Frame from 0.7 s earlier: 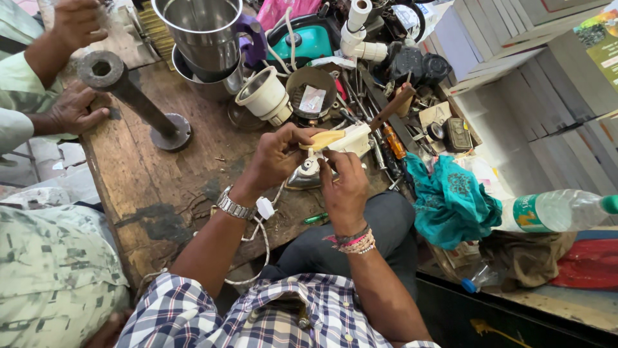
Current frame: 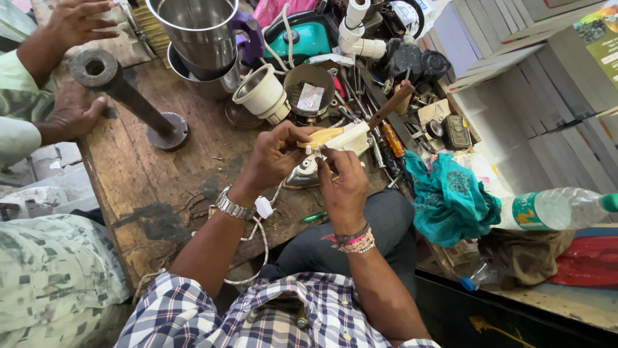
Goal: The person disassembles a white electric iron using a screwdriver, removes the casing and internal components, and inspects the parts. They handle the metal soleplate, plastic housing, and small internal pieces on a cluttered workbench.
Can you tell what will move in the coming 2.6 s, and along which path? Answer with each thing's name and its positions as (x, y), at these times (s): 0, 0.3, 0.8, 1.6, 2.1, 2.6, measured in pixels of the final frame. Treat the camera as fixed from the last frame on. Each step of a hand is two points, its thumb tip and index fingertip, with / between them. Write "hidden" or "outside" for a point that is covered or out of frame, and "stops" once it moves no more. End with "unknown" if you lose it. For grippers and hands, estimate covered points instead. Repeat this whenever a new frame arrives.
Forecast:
small cream plastic cover piece: (323, 138) (324, 139) (324, 136) (257, 154) (255, 154) (260, 158)
left hand: (311, 151)/(306, 141) (313, 153)/(307, 141) (302, 149)/(296, 135) (251, 153)/(252, 147) (245, 149)/(241, 154) (261, 141)/(258, 136)
right hand: (319, 160)/(326, 152) (317, 161)/(320, 155) (313, 163)/(320, 160) (260, 198)/(261, 190) (263, 188)/(261, 186) (273, 211)/(268, 201)

